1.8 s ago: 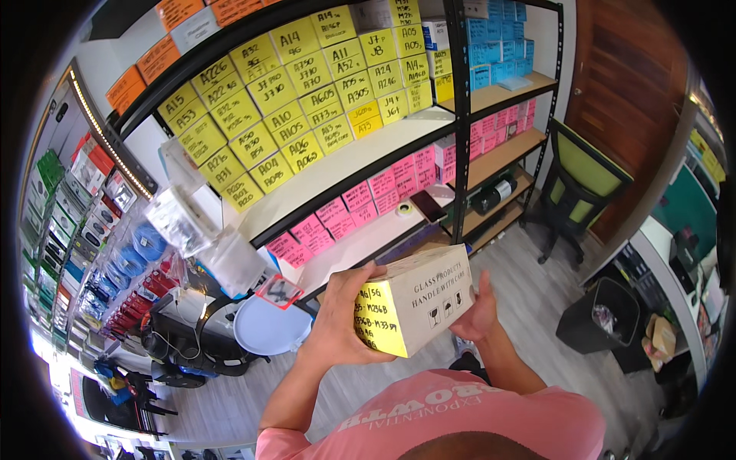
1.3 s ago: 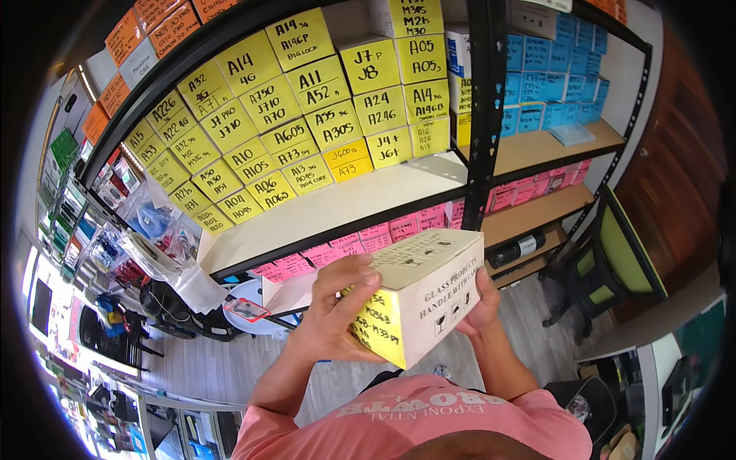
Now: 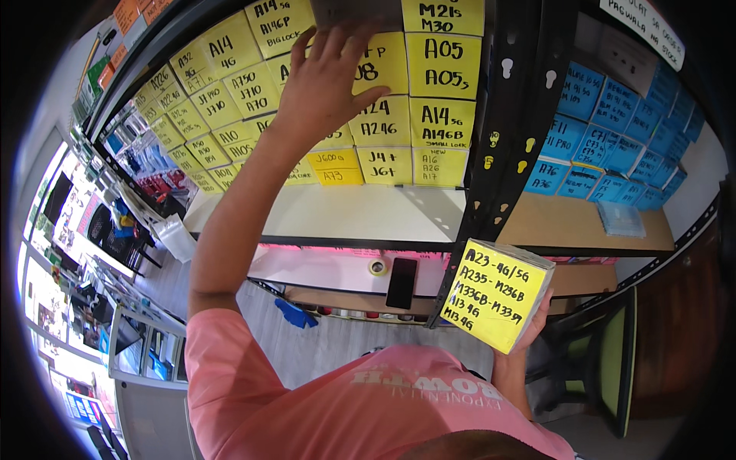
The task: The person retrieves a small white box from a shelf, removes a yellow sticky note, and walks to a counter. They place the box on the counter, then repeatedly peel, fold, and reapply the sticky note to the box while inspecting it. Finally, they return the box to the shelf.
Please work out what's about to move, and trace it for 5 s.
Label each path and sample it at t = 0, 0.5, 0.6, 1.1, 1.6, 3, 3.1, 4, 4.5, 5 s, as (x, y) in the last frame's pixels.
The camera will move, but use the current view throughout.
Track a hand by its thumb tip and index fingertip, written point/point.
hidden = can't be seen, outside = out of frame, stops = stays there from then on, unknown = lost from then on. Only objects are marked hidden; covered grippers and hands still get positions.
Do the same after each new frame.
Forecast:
white box with yellow A23 label: (498, 294) (507, 302) (500, 304) (492, 310) (437, 316) (411, 316) (408, 320) (467, 332) (422, 341) (453, 347)
white box with yellow J7/J8 label: (377, 63) (371, 39) (368, 43) (206, 206) (203, 216) stops
red MOK box with yellow A24 label: (382, 122) (382, 122) (382, 122) (382, 122) (382, 122) (250, 206) (243, 209) stops
left hand: (381, 78)/(376, 24) (367, 71)/outside (367, 70)/outside (201, 257)/(140, 220) (247, 246)/(199, 213) (260, 256)/(227, 223) (272, 254)/(237, 215) (387, 211)/(383, 197) (395, 215)/(395, 199) (481, 198)/(490, 192)
right hand: (550, 291)/(526, 264) (557, 296)/(532, 269) (553, 298)/(528, 270) (539, 292)/(512, 267) (490, 285)/(455, 268) (469, 280)/(431, 267) (470, 281)/(432, 267) (523, 309)/(490, 287) (480, 298)/(441, 287) (526, 322)/(493, 299)

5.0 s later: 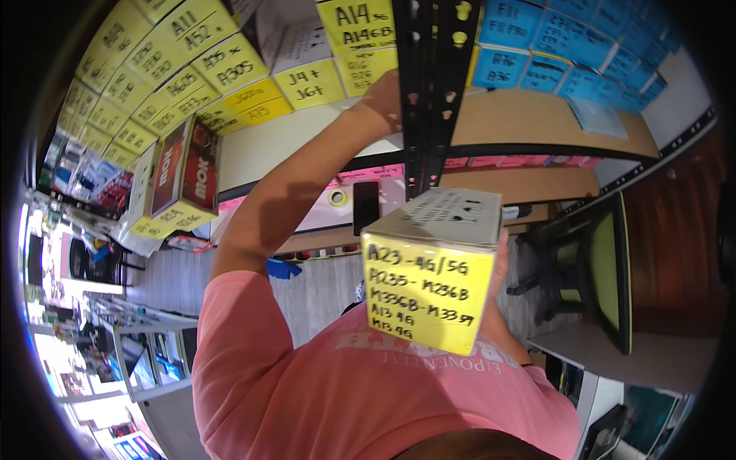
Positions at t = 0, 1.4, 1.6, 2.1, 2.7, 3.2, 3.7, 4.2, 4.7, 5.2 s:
white box with yellow A23 label: (432, 270) (370, 246) (348, 241) (286, 208) (303, 185) (319, 164) (282, 158) (297, 129) (309, 124) (299, 99)
white box with yellow J4+/J6+ label: (307, 69) (225, 173) (215, 161) stops
left hand: (435, 99)/(444, 92) (251, 219)/(211, 189) (276, 227)/(196, 190) (308, 261)/(222, 154) (327, 261)/(217, 144) (334, 251)/(223, 122) (303, 233)/(201, 118) (325, 185)/(294, 130) (336, 184)/(305, 136) (351, 144)/(332, 122)
right hand: (510, 233)/(468, 210) (438, 183)/(389, 177) (414, 175)/(366, 169) (393, 132)/(342, 130) (389, 129)/(334, 125) (378, 135)/(324, 141) (381, 126)/(311, 131) (422, 172)/(365, 191) (413, 182)/(360, 206) (404, 183)/(356, 206)

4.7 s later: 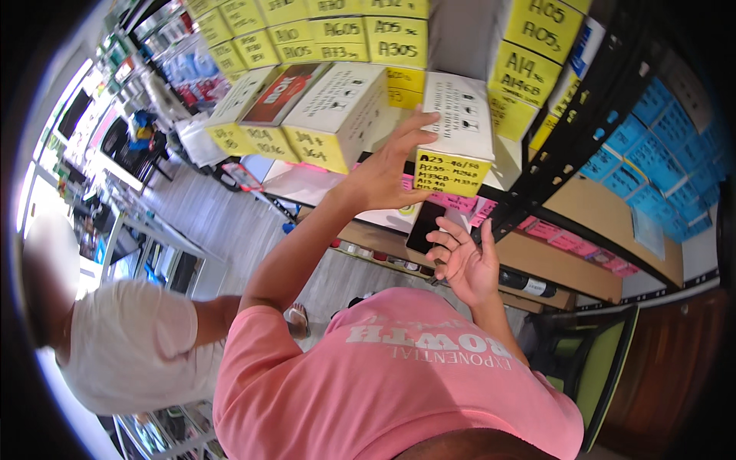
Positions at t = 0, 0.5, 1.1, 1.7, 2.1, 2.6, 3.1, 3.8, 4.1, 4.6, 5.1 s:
white box with yellow A23 label: (454, 132) (447, 106) (445, 79) hidden hidden hidden hidden hidden hidden hidden hidden
white box with yellow J4+/J6+ label: (336, 115) (336, 115) (336, 115) (222, 214) (182, 304) (171, 308) (180, 234) (164, 214) (149, 252) (121, 314) (107, 275)
left hand: (431, 192)/(437, 139) (460, 166)/(453, 139) (353, 185)/(316, 145) (270, 267)/(199, 195) (187, 340)/(140, 291) (160, 322)/(137, 305) (180, 251)/(164, 231) (164, 237)/(126, 219) (141, 272)/(126, 244) (125, 317)/(107, 328) (100, 296)/(105, 295)
right hand: (490, 222)/(438, 221) (483, 219)/(435, 220) (443, 218)/(407, 224) (352, 228)/(329, 221) (207, 238)/(197, 250) (190, 259)/(180, 285) (216, 210)/(200, 228) (199, 207)/(186, 227) (174, 242)/(166, 275) (140, 278)/(132, 309) (117, 244)/(119, 255)

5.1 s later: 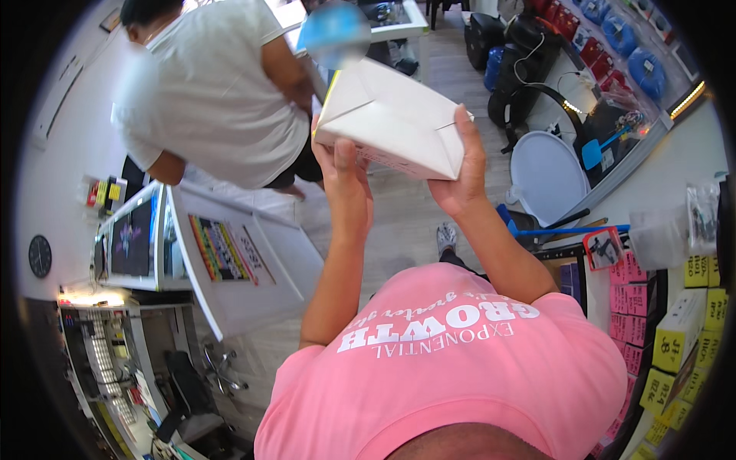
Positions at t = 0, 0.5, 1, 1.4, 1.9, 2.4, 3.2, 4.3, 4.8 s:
white box with yellow J4+/J6+ label: (391, 118) (370, 8) outside outside outside outside outside (393, 2) (407, 0)
yellow J4 PLUS/J6 PLUS sticky note: hidden (401, 19) outside outside outside (408, 7) (418, 8) (459, 36) (448, 26)
left hand: (343, 146)/(327, 113) (327, 11)/(350, 7) outside (312, 15)/(305, 3) (391, 9)/outside (405, 22)/outside outside (401, 20)/outside (414, 18)/outside
right hand: (467, 108)/(427, 102) outside outside outside (399, 17)/outside (409, 8)/(404, 2) outside/(404, 10) (442, 25)/(449, 37) (431, 31)/(427, 17)

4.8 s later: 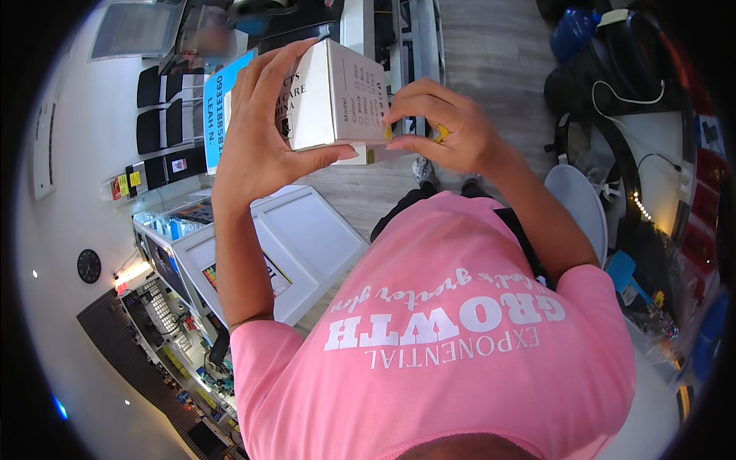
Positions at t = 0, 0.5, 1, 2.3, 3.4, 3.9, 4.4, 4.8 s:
white box with yellow J4+/J6+ label: (325, 97) (327, 103) (326, 104) (274, 115) stops
yellow J4 PLUS/J6 PLUS sticky note: (442, 133) (430, 140) (427, 157) (358, 239) (313, 401) (287, 395) (291, 395) hidden
left hand: (345, 156)/(312, 45) (353, 155)/(327, 51) (351, 158)/(324, 51) (329, 283)/(298, 208) (314, 398)/(319, 401) (325, 410)/(328, 411) (322, 397)/(325, 395) (318, 365)/(320, 362)
right hand: (399, 148)/(389, 120) (392, 147)/(389, 133) (382, 146)/(382, 145) (321, 219)/(330, 215) (308, 400)/(315, 399) (284, 396)/(288, 395) (288, 395)/(293, 395) (282, 370)/(283, 370)

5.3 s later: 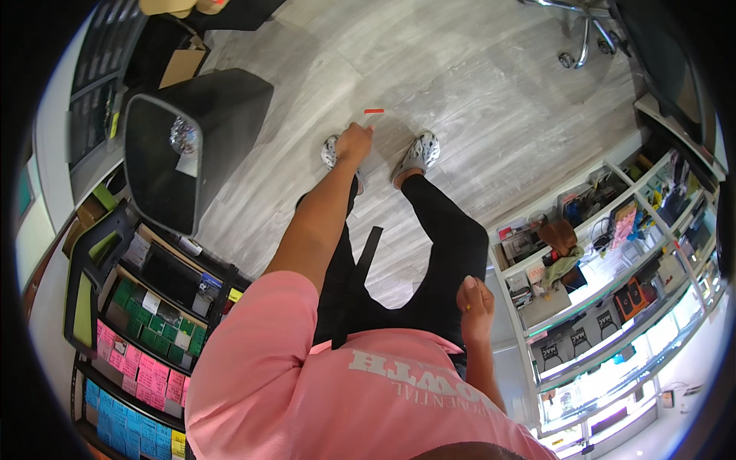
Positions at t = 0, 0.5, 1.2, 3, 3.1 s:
left hand: (371, 131)/(357, 133) (387, 113)/(373, 116) (360, 104)/(360, 118) (407, 331)/(405, 311) (434, 351)/(435, 331)
right hand: (471, 278)/(469, 302) (482, 234)/(476, 255) (499, 242)/(489, 270) (363, 418)/(363, 414) (363, 420)/(364, 416)

